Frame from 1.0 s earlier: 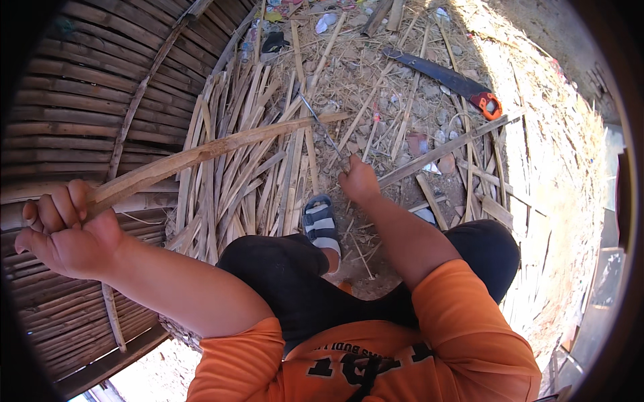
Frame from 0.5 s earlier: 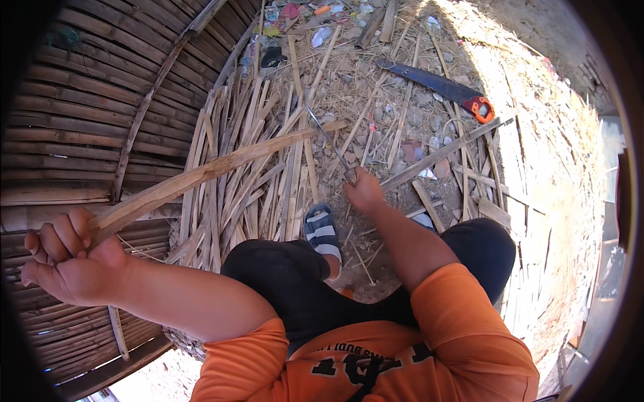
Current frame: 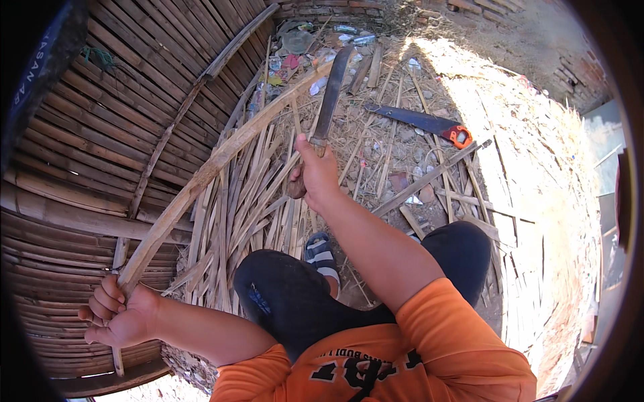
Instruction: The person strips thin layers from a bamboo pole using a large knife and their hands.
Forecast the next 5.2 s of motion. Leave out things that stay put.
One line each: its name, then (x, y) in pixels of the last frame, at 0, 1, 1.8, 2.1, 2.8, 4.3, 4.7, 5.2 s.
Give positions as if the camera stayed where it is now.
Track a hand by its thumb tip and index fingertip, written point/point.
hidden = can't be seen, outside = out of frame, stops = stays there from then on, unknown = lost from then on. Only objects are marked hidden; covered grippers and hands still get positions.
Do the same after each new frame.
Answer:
long split bamboo strip: (213, 165) (314, 131) (302, 126) (293, 142) (277, 183) (259, 208) (239, 190) (302, 135)
large machete knife: (327, 111) (405, 64) (354, 93) (362, 101) (305, 165) (320, 155) (354, 95) (345, 100)
left hand: (84, 332)/(81, 304) (302, 172)/(275, 146) (256, 178)/(242, 175) (243, 183)/(229, 181) (227, 231)/(217, 232) (198, 278)/(190, 282) (192, 281)/(185, 285) (289, 175)/(271, 175)
right hand: (300, 138)/(305, 145) (344, 97)/(360, 102) (399, 136)/(410, 124) (409, 139)/(418, 127) (371, 163)/(373, 153) (377, 162)/(376, 153) (387, 144)/(392, 130) (388, 145)/(394, 135)

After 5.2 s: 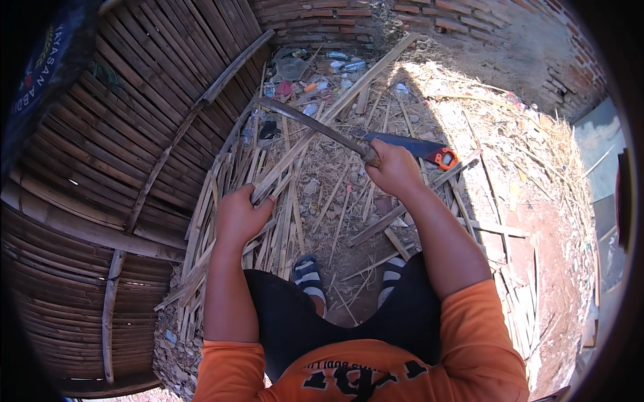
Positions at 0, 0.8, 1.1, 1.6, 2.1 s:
long split bamboo strip: (285, 163) (295, 191) (289, 181) (287, 166) (294, 161)
large machete knife: (324, 130) (339, 132) (323, 135) (335, 121) (309, 161)
left hand: (272, 200)/(257, 200) (286, 210)/(270, 213) (278, 205)/(264, 206) (264, 201)/(251, 204) (273, 196)/(262, 194)
right hand: (364, 171)/(369, 161) (368, 169)/(372, 159) (368, 171)/(371, 158) (377, 162)/(381, 152) (364, 177)/(368, 165)

